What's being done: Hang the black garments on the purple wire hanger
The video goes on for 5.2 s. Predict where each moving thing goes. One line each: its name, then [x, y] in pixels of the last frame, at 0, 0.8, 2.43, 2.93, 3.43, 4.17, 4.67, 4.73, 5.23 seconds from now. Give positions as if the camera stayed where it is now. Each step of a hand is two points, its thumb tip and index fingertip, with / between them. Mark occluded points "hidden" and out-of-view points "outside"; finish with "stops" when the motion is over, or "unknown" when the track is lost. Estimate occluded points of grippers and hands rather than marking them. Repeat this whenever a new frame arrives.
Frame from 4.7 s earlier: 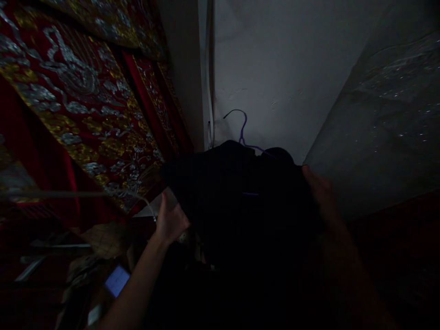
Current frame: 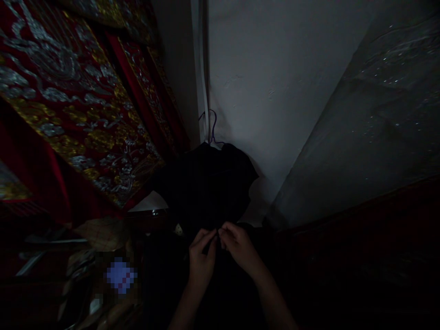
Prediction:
black short-sleeved garment: [208, 192] [206, 189] [223, 203] [217, 244] [218, 218] [218, 208] [224, 206] [228, 204] [234, 204]
purple wire hanger: [213, 144] [213, 144] [213, 144] [213, 144] [213, 144] [226, 147] [218, 147] [219, 146] [214, 146]
left hand: [216, 238]/[221, 232] [216, 235]/[219, 235] [179, 212]/[176, 216] [215, 211]/[216, 212] [203, 225]/[203, 229] [179, 183]/[175, 189] [182, 166]/[188, 161] [183, 166]/[189, 162] [178, 161]/[180, 158]
right hand: [218, 229]/[222, 240] [225, 200]/[224, 210] [228, 213]/[225, 223] [212, 230]/[207, 220] [222, 172]/[216, 165] [242, 176]/[249, 188] [268, 174]/[277, 154] [271, 168]/[276, 152] unknown

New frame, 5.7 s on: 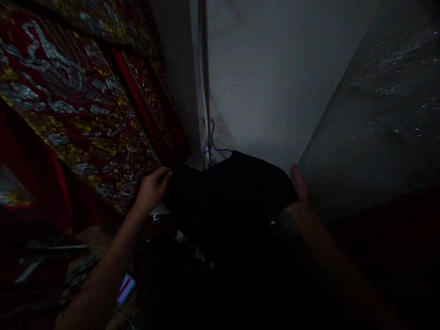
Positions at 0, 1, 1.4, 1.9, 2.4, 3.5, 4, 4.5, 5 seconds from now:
black short-sleeved garment: [230, 206] [233, 193] [248, 229] [206, 244] [206, 220] [221, 196] [200, 185] [213, 198] [208, 192]
purple wire hanger: [212, 152] [214, 137] [202, 175] [170, 228] [181, 182] [216, 149] [203, 134] [204, 152] [204, 153]
left hand: [172, 172]/[175, 172] [183, 164]/[182, 150] [176, 164]/[189, 163] [183, 244]/[182, 235] [166, 179]/[158, 157] [202, 203]/[202, 186] [195, 198]/[190, 180] [206, 210]/[207, 203] [213, 234]/[203, 218]
right hand: [283, 160]/[267, 167] [298, 149]/[282, 149] unknown

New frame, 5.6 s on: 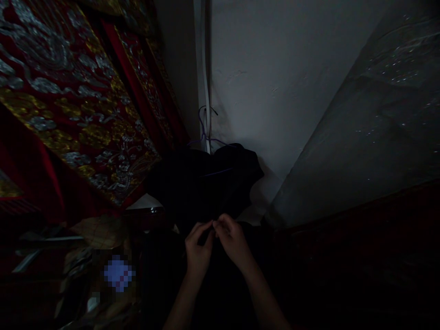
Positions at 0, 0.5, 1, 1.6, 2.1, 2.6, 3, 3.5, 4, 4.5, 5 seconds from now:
black short-sleeved garment: [206, 188] [207, 188] [207, 189] [204, 183] [215, 201] [213, 247] [214, 223] [206, 206] [216, 199] [231, 190] [221, 192]
left hand: [213, 231]/[216, 224] [211, 229]/[212, 230] [205, 196]/[204, 183] [173, 162]/[174, 163] unknown
right hand: [214, 221]/[217, 228] [212, 205]/[212, 212] [209, 164]/[209, 172] [213, 186]/[215, 193] [219, 215]/[221, 226] [209, 226]/[209, 214] [218, 167]/[216, 163] [225, 175]/[228, 183] [255, 161]/[262, 141] [264, 149]/[264, 153] [279, 144]/[259, 145]

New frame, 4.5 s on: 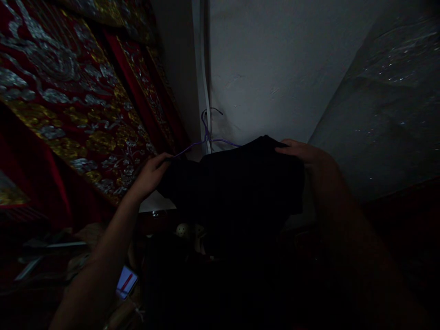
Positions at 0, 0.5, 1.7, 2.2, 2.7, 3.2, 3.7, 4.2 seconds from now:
black short-sleeved garment: [234, 192] [224, 195] [210, 245] [209, 180] [223, 194] [210, 200] [206, 197] [205, 195]
purple wire hanger: [208, 145] [206, 145] [207, 180] [213, 129] [239, 135] [218, 149] stops
left hand: [171, 162]/[177, 160] [180, 162]/[178, 164] [208, 187]/[214, 180] [165, 188]/[179, 186] [185, 201]/[181, 195] [178, 211]/[179, 208] [190, 221]/[195, 221] unknown
right hand: [265, 151]/[265, 155] [280, 146]/[259, 147] [264, 185]/[260, 187] [268, 151]/[264, 157] [291, 162]/[288, 164] [275, 172]/[269, 173] [254, 212]/[247, 216] [209, 218]/[211, 236]

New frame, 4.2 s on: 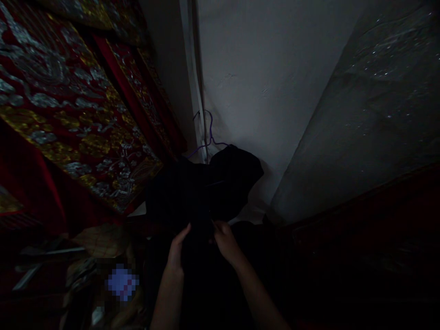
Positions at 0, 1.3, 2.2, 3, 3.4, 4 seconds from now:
black short-sleeved garment: [203, 194] [206, 190] [209, 191] [222, 243] [212, 224] [214, 205]
purple wire hanger: [210, 148] [210, 148] [210, 148] [210, 148] [210, 148] [222, 147]
right hand: [207, 217]/[209, 235] [216, 170]/[216, 181] [213, 216]/[215, 231] [218, 214]/[209, 207] [216, 172]/[214, 177] [240, 176]/[249, 187]

